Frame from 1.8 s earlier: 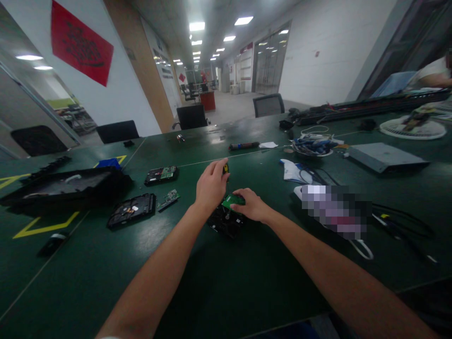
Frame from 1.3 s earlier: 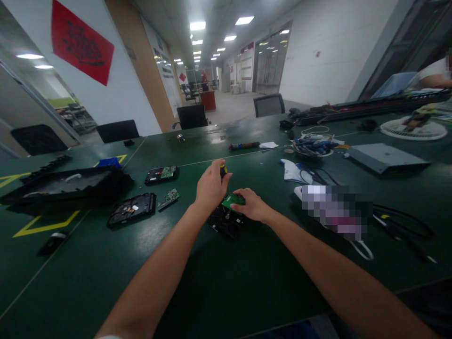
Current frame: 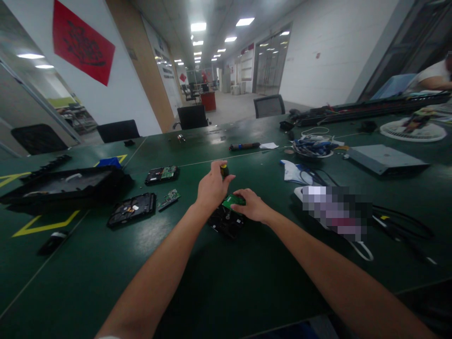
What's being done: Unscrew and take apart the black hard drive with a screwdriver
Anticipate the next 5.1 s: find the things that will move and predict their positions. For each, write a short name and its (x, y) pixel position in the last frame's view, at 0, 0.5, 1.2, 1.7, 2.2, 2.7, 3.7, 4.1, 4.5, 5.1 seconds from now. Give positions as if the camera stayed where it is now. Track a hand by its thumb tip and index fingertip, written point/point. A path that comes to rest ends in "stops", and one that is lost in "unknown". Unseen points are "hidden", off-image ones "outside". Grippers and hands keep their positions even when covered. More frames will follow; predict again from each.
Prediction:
left hand: (231, 176)/(225, 163) (222, 172)/(227, 160) (225, 174)/(228, 162) (230, 176)/(226, 164) (228, 175)/(225, 161) (224, 173)/(228, 161) (226, 172)/(225, 162) (224, 171)/(226, 162) (232, 174)/(226, 164) (230, 174)/(225, 161)

